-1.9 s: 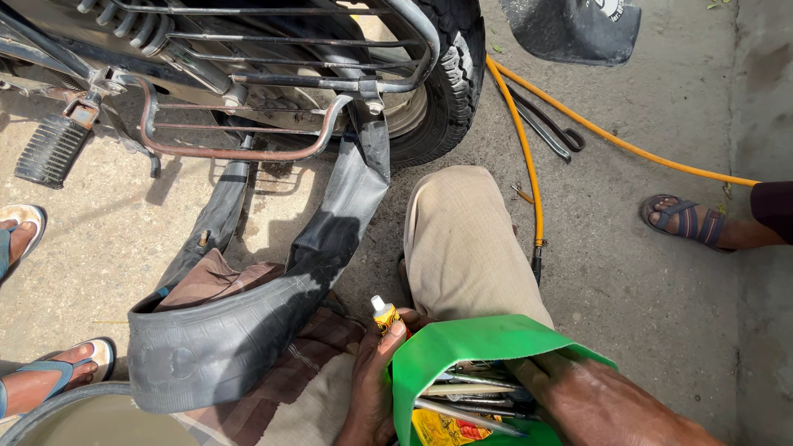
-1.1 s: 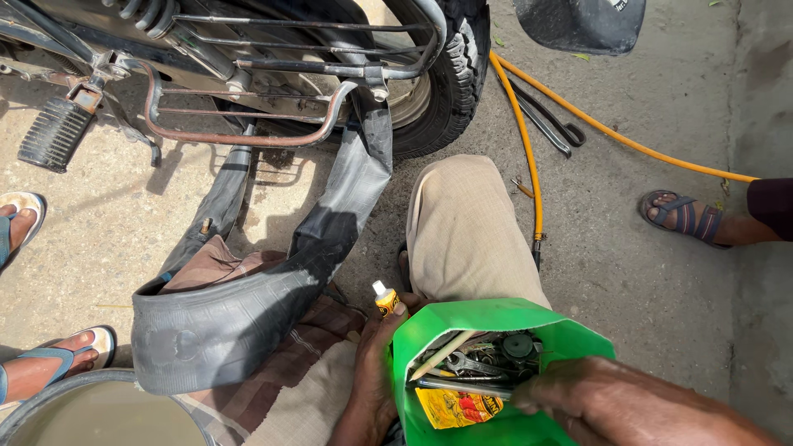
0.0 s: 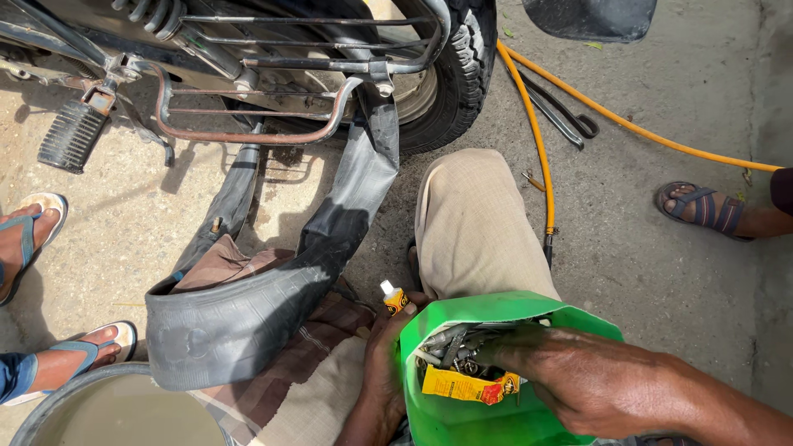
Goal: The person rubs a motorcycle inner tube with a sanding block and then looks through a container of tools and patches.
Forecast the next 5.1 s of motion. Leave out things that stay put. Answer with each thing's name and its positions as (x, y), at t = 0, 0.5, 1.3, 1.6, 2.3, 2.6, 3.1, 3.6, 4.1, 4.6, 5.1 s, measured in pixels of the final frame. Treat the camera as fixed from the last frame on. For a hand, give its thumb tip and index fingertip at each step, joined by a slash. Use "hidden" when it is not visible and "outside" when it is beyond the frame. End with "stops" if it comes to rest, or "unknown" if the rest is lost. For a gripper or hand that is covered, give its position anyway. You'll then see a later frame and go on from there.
green plastic tool container: (502, 369) (512, 363) (511, 367) (511, 366) (506, 361) (505, 363) (504, 362) (516, 361) (522, 358) (506, 366) (517, 370)
bunch of pens and tools with yellow packet: (471, 372) (459, 370) (517, 345) (488, 370) (488, 370) (488, 370) (488, 370) (463, 378) (475, 380) (593, 372) (697, 347)
right hand: (530, 396)/(476, 353) (499, 418)/(459, 372) (570, 358)/(546, 332) (581, 359)/(544, 327) (573, 334)/(539, 291) (563, 330)/(534, 290) (523, 386)/(497, 344) (499, 391)/(476, 315) (527, 400)/(499, 348) (596, 400)/(579, 351) (672, 392)/(644, 338)

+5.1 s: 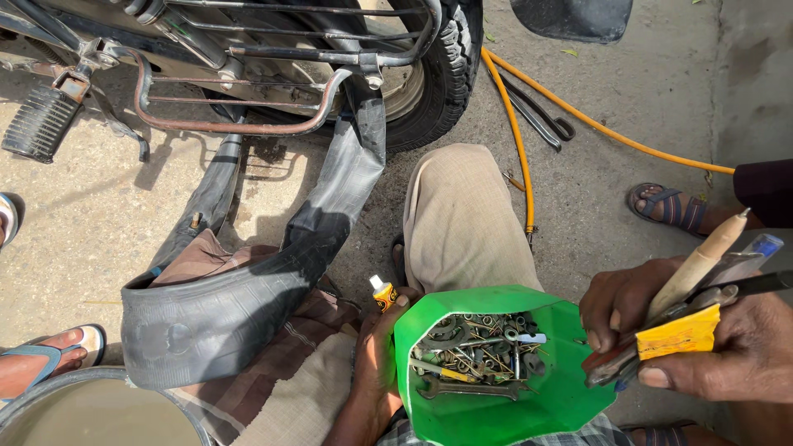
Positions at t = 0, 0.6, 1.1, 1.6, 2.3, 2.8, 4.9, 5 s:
green plastic tool container: (502, 365) (501, 361) (498, 368) (499, 361) (511, 295) (487, 262) hidden hidden
small yellow glue tube with white cap: (384, 294) (383, 293) (384, 294) (383, 294) (397, 283) (417, 277) hidden hidden
bunch of pens and tools with yellow packet: (679, 320) (655, 275) (647, 302) (499, 397) (465, 351) hidden hidden hidden
grey rubber inner tube: (223, 320) (223, 320) (223, 320) (223, 320) (223, 320) (223, 320) (247, 296) (244, 296)
left hand: (403, 300)/(419, 300) (402, 299)/(415, 300) (403, 298)/(418, 297) (402, 301)/(414, 299) (417, 290)/(425, 289) (411, 284)/(415, 277) (116, 340)/(136, 352) (125, 339)/(139, 350)
right hand: (649, 378)/(623, 327) (643, 336)/(594, 287) (628, 365)/(596, 312) (538, 421)/(509, 375) (508, 333)/(491, 291) unknown

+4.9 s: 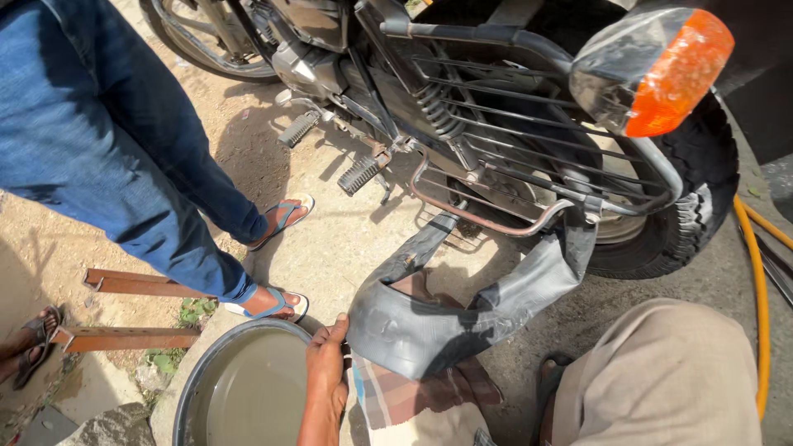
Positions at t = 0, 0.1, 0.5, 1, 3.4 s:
grey rubber inner tube: (428, 334) (431, 333) (424, 314) (380, 251) (585, 296)
left hand: (338, 318)/(342, 333) (344, 320)/(346, 333) (339, 319)/(348, 322) (322, 237)/(325, 223) outside

